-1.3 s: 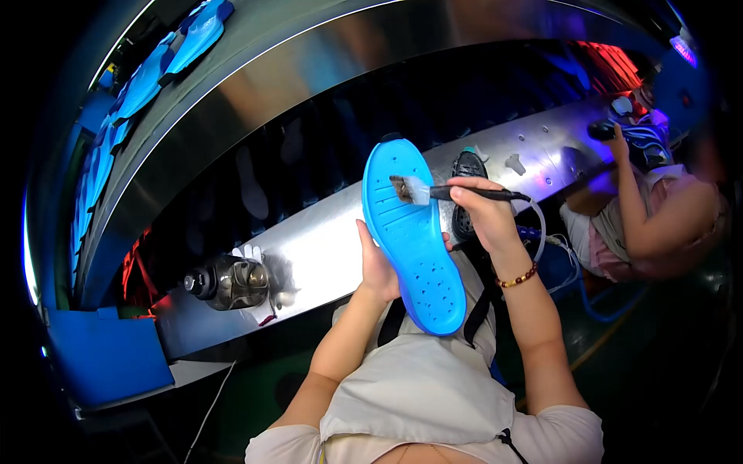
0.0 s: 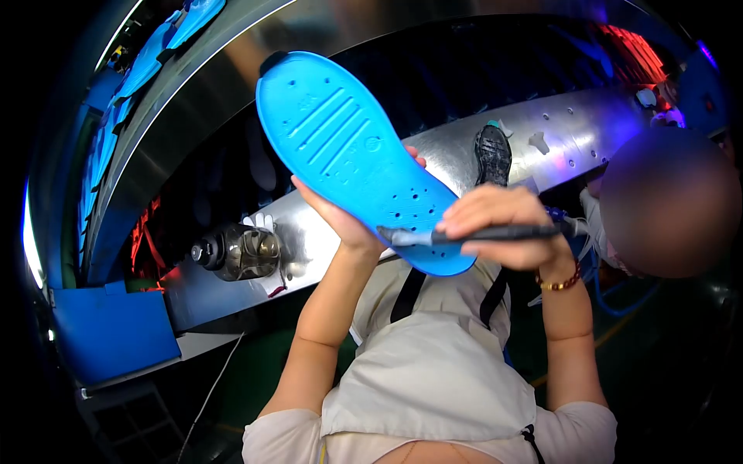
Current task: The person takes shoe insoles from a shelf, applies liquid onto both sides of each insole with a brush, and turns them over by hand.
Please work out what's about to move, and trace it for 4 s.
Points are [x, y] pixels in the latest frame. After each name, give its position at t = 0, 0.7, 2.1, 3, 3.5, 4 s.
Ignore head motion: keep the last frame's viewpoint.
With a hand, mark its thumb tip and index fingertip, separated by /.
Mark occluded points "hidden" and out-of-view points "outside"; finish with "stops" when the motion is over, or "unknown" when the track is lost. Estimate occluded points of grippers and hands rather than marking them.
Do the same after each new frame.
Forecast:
blue shoe insole: [360, 165] [405, 122] [411, 219] [381, 180] [432, 107] [432, 91]
black-handled brush with tube: [467, 234] [466, 245] [532, 263] [517, 237] [496, 225] [512, 219]
left hand: [289, 178]/[381, 131] [332, 181]/[387, 152] [286, 181]/[351, 178] [279, 151]/[375, 107] [331, 166]/[404, 124] [345, 142]/[400, 114]
right hand: [468, 246]/[458, 228] [474, 255]/[460, 229] [528, 276]/[519, 260] [502, 271]/[494, 253] [507, 245]/[495, 213] [517, 243]/[506, 222]

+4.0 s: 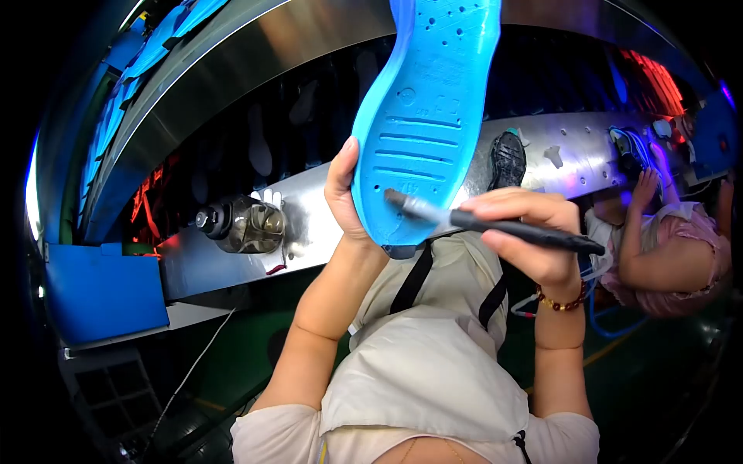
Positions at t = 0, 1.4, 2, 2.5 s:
blue shoe insole: [430, 99] [443, 187] [455, 177] [438, 154]
black-handled brush with tube: [488, 225] [538, 227] [521, 151] [523, 223]
left hand: [344, 139]/[398, 117] [396, 168]/[416, 179] [412, 173]/[446, 177] [366, 166]/[397, 163]
right hand: [490, 248]/[480, 227] [529, 243]/[516, 222] [505, 156]/[509, 138] [550, 203]/[514, 208]

